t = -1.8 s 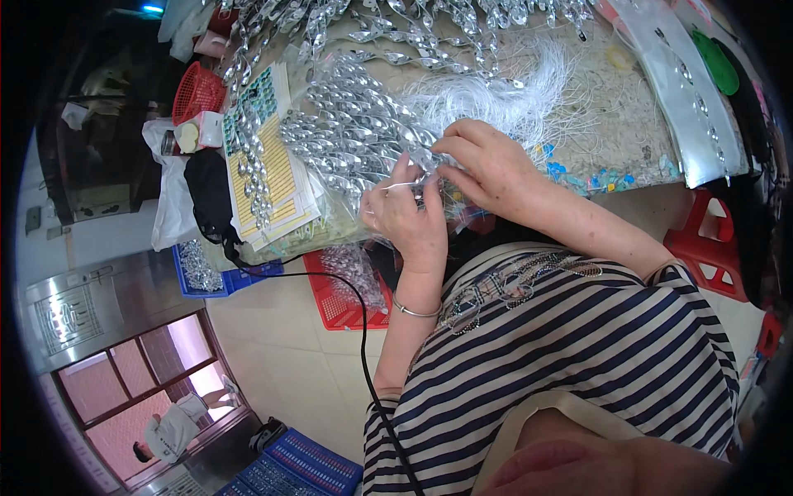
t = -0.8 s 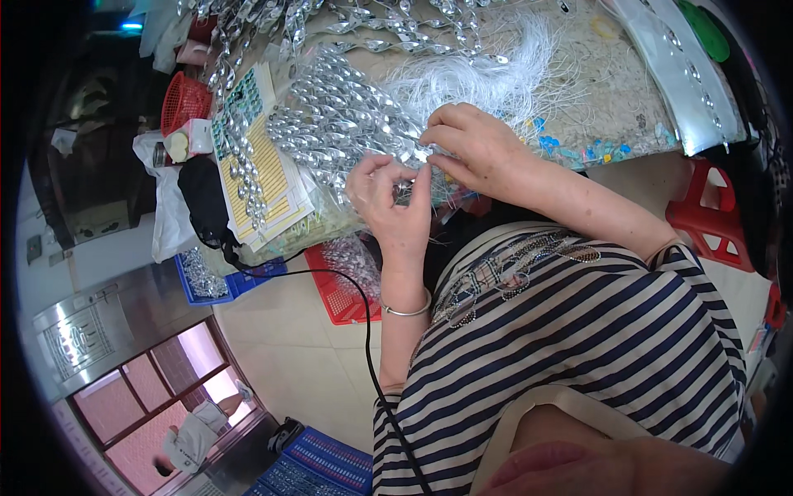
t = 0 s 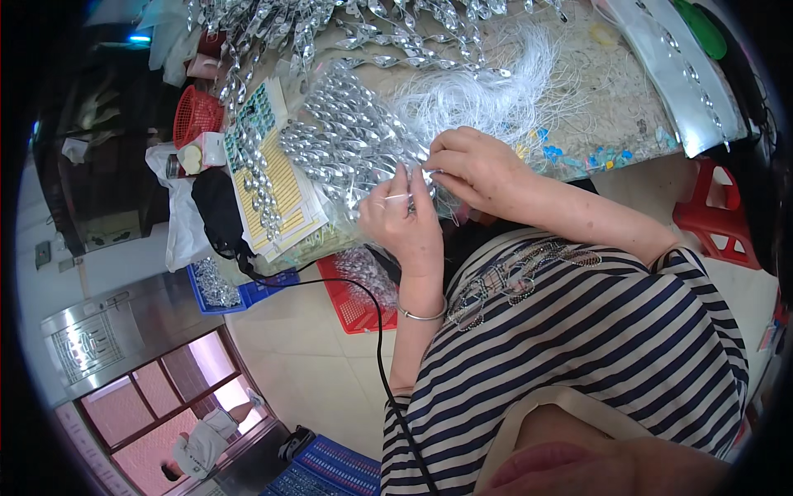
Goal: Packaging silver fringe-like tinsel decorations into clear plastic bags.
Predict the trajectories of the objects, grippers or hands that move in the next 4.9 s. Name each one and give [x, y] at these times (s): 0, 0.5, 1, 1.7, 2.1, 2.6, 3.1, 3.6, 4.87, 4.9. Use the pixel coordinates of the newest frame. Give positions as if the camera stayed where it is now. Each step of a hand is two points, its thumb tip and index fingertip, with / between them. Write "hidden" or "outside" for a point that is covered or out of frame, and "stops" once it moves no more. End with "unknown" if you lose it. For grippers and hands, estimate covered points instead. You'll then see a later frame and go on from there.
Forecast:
clear plastic bag of silver spiral decorations: [359, 146] [355, 146] [355, 147] [351, 143] [353, 143] [351, 147] [355, 154] [350, 161] stops
left hand: [420, 177]/[404, 165] [423, 174]/[399, 149] [431, 175]/[405, 137] [424, 178]/[400, 148] [420, 171]/[408, 154] [435, 179]/[412, 146] [418, 202]/[383, 174] [427, 208]/[404, 187] [447, 218]/[419, 188] [446, 221]/[422, 192]
right hand: [440, 180]/[433, 167] [442, 176]/[432, 166] [448, 174]/[437, 164] [446, 182]/[433, 170] [445, 182]/[435, 173] [451, 179]/[436, 168] [458, 173]/[443, 164] [439, 181]/[424, 167] [445, 173]/[433, 162] [446, 173]/[434, 162]

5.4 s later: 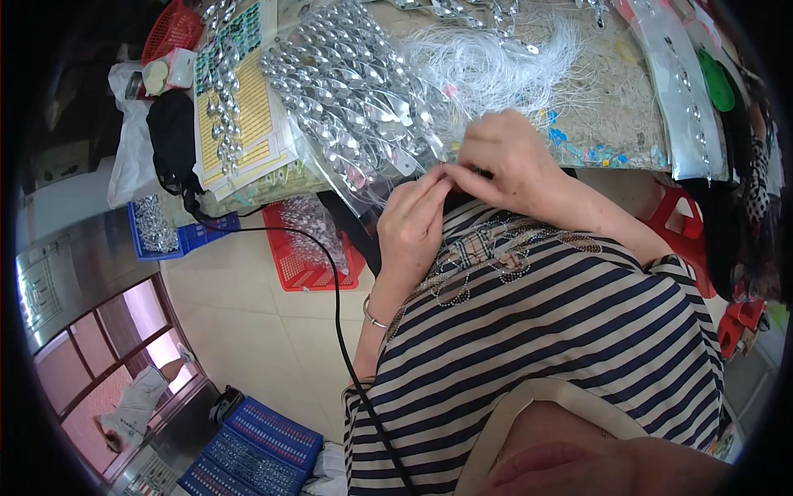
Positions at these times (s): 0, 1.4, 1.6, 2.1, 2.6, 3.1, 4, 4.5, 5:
left hand: [440, 194]/[447, 175] [415, 180]/[421, 169] [406, 174]/[417, 166] [415, 173]/[416, 167] [427, 194]/[426, 194] [424, 173]/[418, 165] [398, 159]/[400, 155] [404, 157]/[426, 178] [392, 161]/[423, 179]
right hand: [461, 166]/[469, 160] [457, 177]/[465, 185] [460, 184]/[465, 195] [458, 191]/[454, 193] [455, 187]/[457, 193] [459, 190]/[450, 195] [462, 198]/[456, 204] [458, 194]/[453, 203] [471, 182]/[458, 186]

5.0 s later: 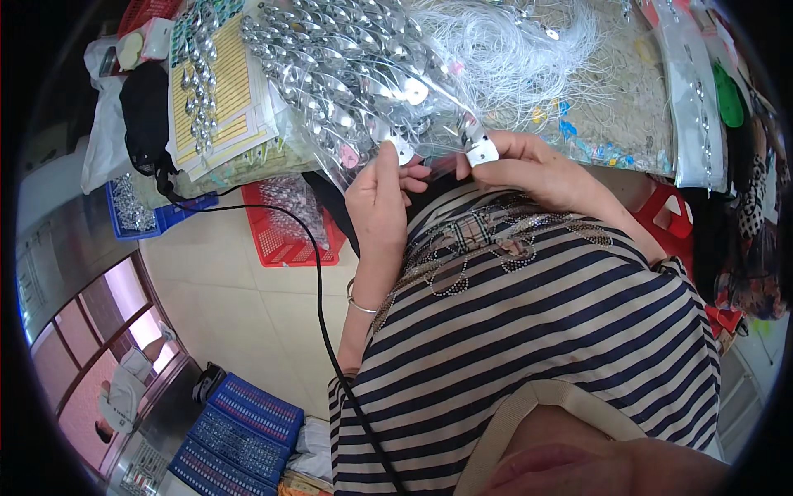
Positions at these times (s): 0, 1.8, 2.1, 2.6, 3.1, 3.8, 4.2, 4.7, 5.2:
clear plastic bag of silver spiral decorations: [352, 82] [346, 76] [344, 70] [345, 65] [351, 63] [354, 49] [353, 49] [347, 60] [324, 69]
left hand: [385, 143]/[417, 164] [372, 154]/[350, 136] [400, 179]/[356, 146] [427, 196]/[424, 165] [448, 151]/[437, 118] [427, 115]/[402, 70] [426, 107]/[414, 70] [393, 172]/[328, 135] [309, 160]/[298, 136]
right hand: [475, 174]/[459, 177] [462, 137]/[438, 125] [467, 148]/[458, 94] [468, 148]/[453, 102] [474, 136]/[485, 89] [468, 126]/[471, 116] [469, 135]/[464, 104] [473, 133]/[464, 78] [436, 82]/[408, 49]

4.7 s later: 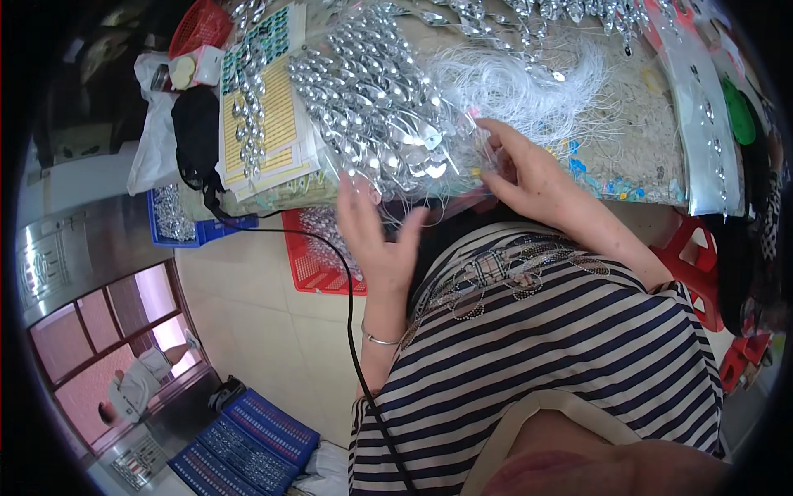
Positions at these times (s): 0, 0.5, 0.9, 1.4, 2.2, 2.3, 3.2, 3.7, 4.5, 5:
clear plastic bag of silver spiral decorations: [378, 109] [359, 117] [363, 117] [365, 117] [365, 125] [363, 127] [363, 136] [360, 132] [360, 112] [363, 117]
left hand: [418, 210]/[361, 175] [345, 195]/[337, 174] [358, 214]/[345, 207] [363, 217]/[371, 227] [361, 226]/[372, 231] [356, 226]/[368, 231] [405, 227]/[417, 223] [375, 236]/[374, 227] [360, 205]/[373, 200] [359, 208]/[370, 203]
right hand: [489, 175]/[480, 125] [452, 130]/[427, 102] [466, 150]/[447, 113] [401, 184]/[382, 182] [379, 208]/[363, 207] [377, 207]/[360, 206] [442, 217]/[429, 212] [452, 212]/[436, 206] [439, 176]/[407, 163] [460, 193]/[431, 178]

